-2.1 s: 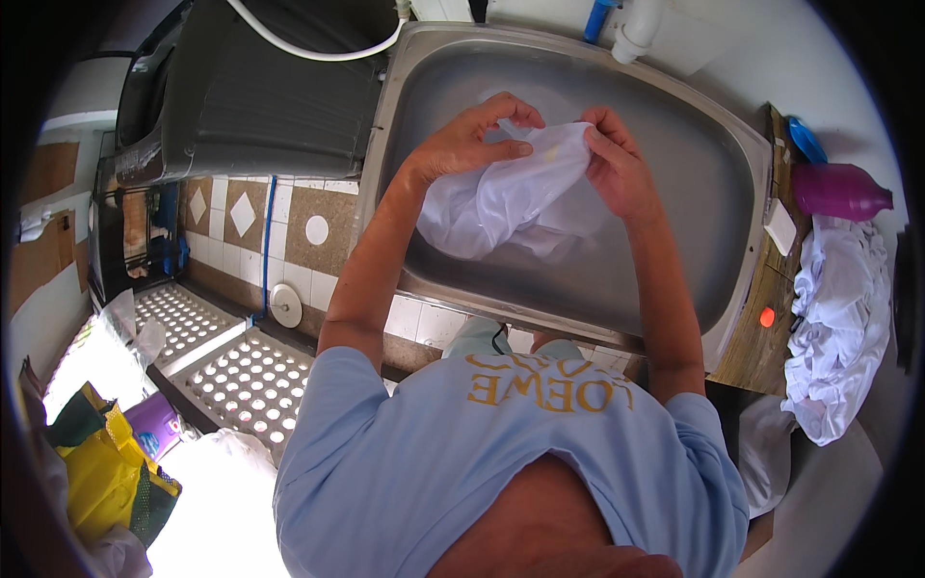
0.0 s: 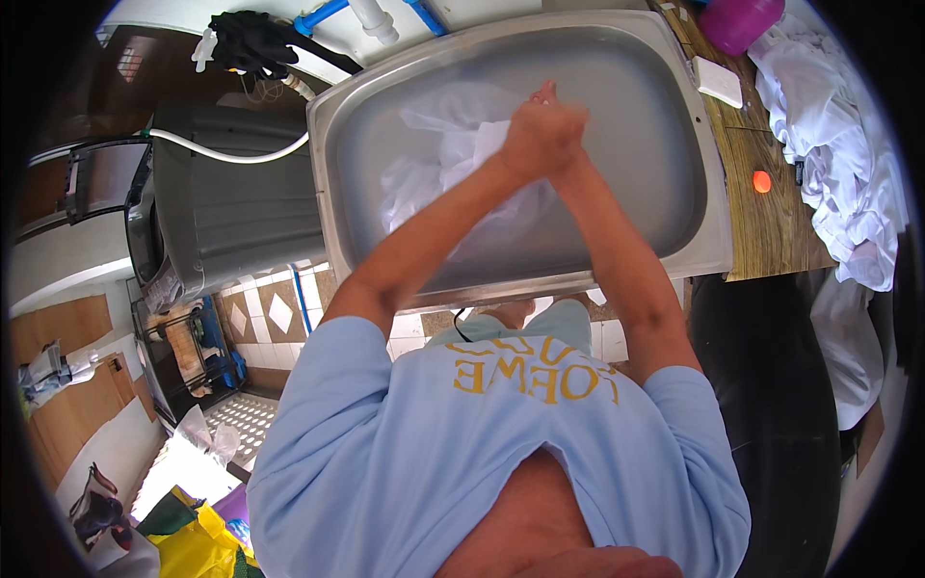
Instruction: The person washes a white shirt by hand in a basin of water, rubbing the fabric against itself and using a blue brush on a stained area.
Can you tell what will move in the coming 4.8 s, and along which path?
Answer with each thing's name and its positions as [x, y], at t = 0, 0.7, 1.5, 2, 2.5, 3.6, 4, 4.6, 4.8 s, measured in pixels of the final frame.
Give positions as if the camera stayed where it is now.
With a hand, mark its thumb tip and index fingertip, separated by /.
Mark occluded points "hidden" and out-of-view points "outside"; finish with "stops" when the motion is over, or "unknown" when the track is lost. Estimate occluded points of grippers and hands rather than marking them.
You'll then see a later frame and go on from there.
wet white shirt: [462, 166] [474, 172] [480, 178] [479, 186] [476, 187] [481, 173] [482, 190] [497, 173] [451, 181]
small pale scrap: hidden hidden hidden hidden hidden [456, 109] [474, 116] [494, 122] [502, 126]
left hand: [537, 92]/[531, 90] [509, 72]/[490, 81] [518, 108]/[525, 116] [543, 89]/[525, 100] [552, 93]/[531, 103] [497, 75]/[508, 104] [510, 97]/[516, 110] [532, 111]/[529, 129] [540, 117]/[535, 126]
right hand: [546, 83]/[517, 89] [543, 74]/[520, 91] [558, 73]/[535, 88] [543, 79]/[518, 92] [546, 84]/[518, 94] [538, 72]/[515, 88] [485, 123]/[488, 100] [558, 81]/[551, 73] [520, 128]/[512, 114]

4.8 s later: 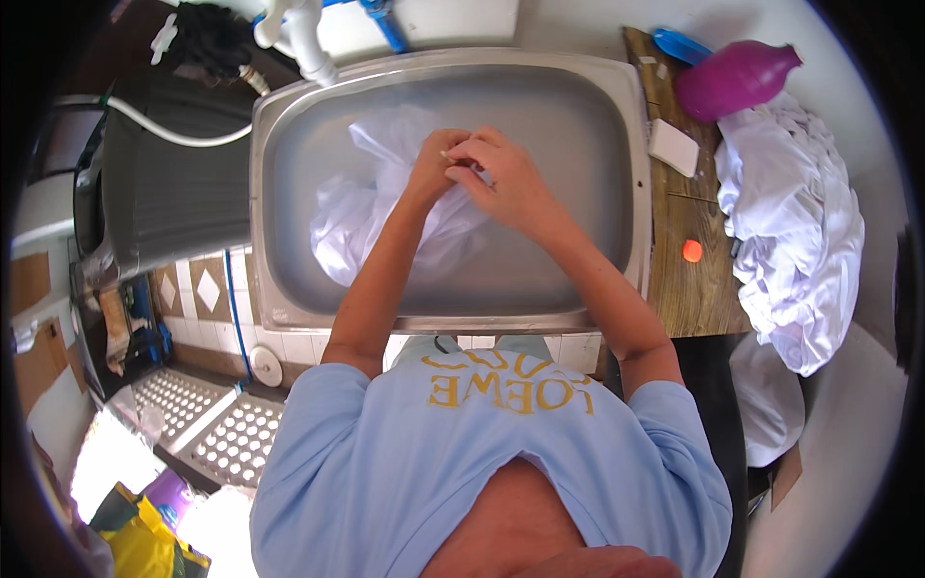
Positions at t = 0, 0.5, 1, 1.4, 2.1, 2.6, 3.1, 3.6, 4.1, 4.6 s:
wet white shirt: [383, 202] [388, 204] [400, 202] [426, 209] [491, 196] [507, 208] [536, 231] [538, 238] [554, 213] [513, 206]
small pale scrap: [445, 155] [459, 157] [545, 91] hidden hidden hidden hidden hidden hidden hidden
left hand: [485, 154]/[478, 160] [482, 150]/[480, 150] [485, 137]/[480, 155] [463, 127]/[473, 137] [583, 137]/[574, 149] [600, 188]/[615, 156] [658, 173]/[662, 201] [655, 186]/[659, 211] [593, 133]/[623, 144] [546, 93]/[568, 107]
right hand: [459, 167]/[454, 152] [477, 155]/[478, 151] [552, 97]/[555, 94] [625, 61]/[619, 31] [590, 164]/[581, 155] [659, 188]/[651, 171] [677, 159]/[685, 142] [672, 172]/[677, 155] [660, 177]/[637, 140] [598, 113]/[576, 100]

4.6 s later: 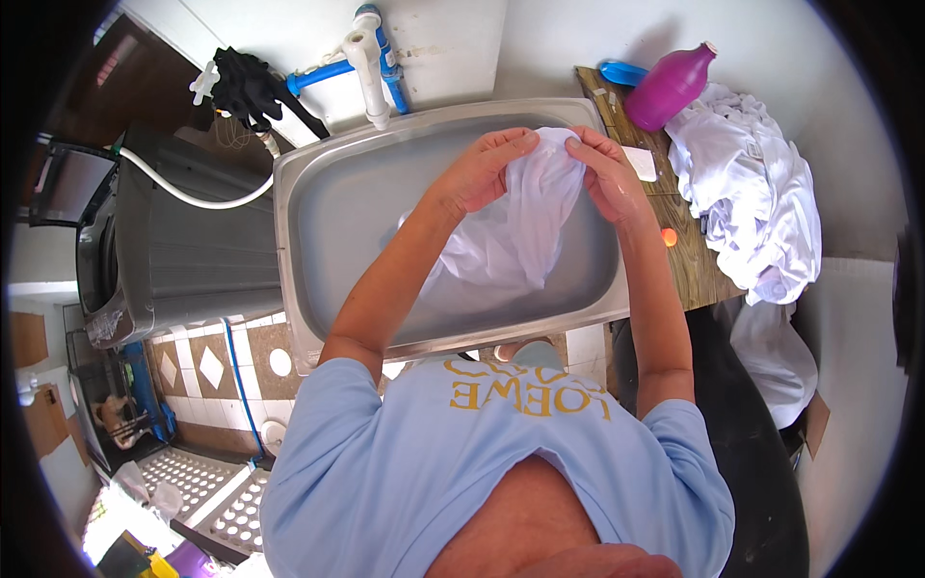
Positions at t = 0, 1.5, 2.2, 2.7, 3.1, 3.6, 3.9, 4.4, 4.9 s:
wet white shirt: [520, 224] [488, 248] [479, 236] [473, 247] [471, 248] [476, 240] [468, 244] [462, 233] [472, 241]
blue scrub brush: [623, 72] [467, 159] [408, 145] [418, 182] [422, 187] [424, 172] [441, 185] [490, 166] [400, 149]
left hand: [532, 131]/[548, 139] [455, 153]/[469, 154] [405, 152]/[420, 150] [385, 156]/[401, 153] [388, 155]/[403, 157] [393, 153]/[409, 152] [390, 154]/[404, 153] [398, 151]/[416, 147] [395, 151]/[412, 147]
right hand: [571, 139]/[553, 133] [467, 158]/[479, 153] [402, 158]/[435, 151] [402, 181]/[430, 174] [412, 192]/[440, 183] [409, 178]/[437, 165] [431, 190]/[463, 185] [484, 157]/[503, 174] [386, 145]/[421, 144]

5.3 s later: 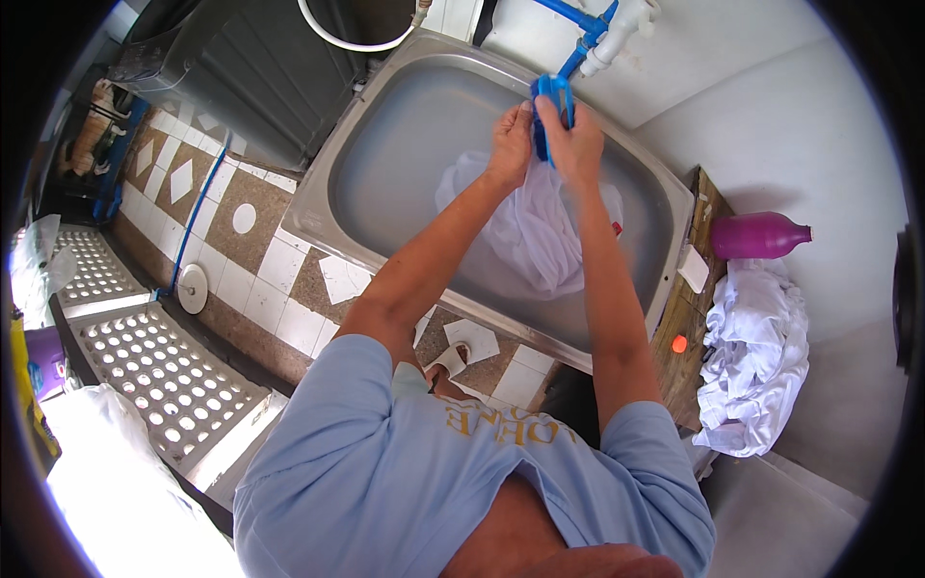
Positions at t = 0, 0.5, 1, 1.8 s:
blue scrub brush: [552, 113] [531, 143] [527, 137] [521, 150]
left hand: [525, 101]/[544, 111] [509, 105]/[524, 114] [506, 113]/[520, 120] [494, 107]/[509, 115]
right hand: [540, 101]/[560, 124] [514, 142]/[540, 158] [508, 135]/[538, 154] [504, 147]/[532, 162]

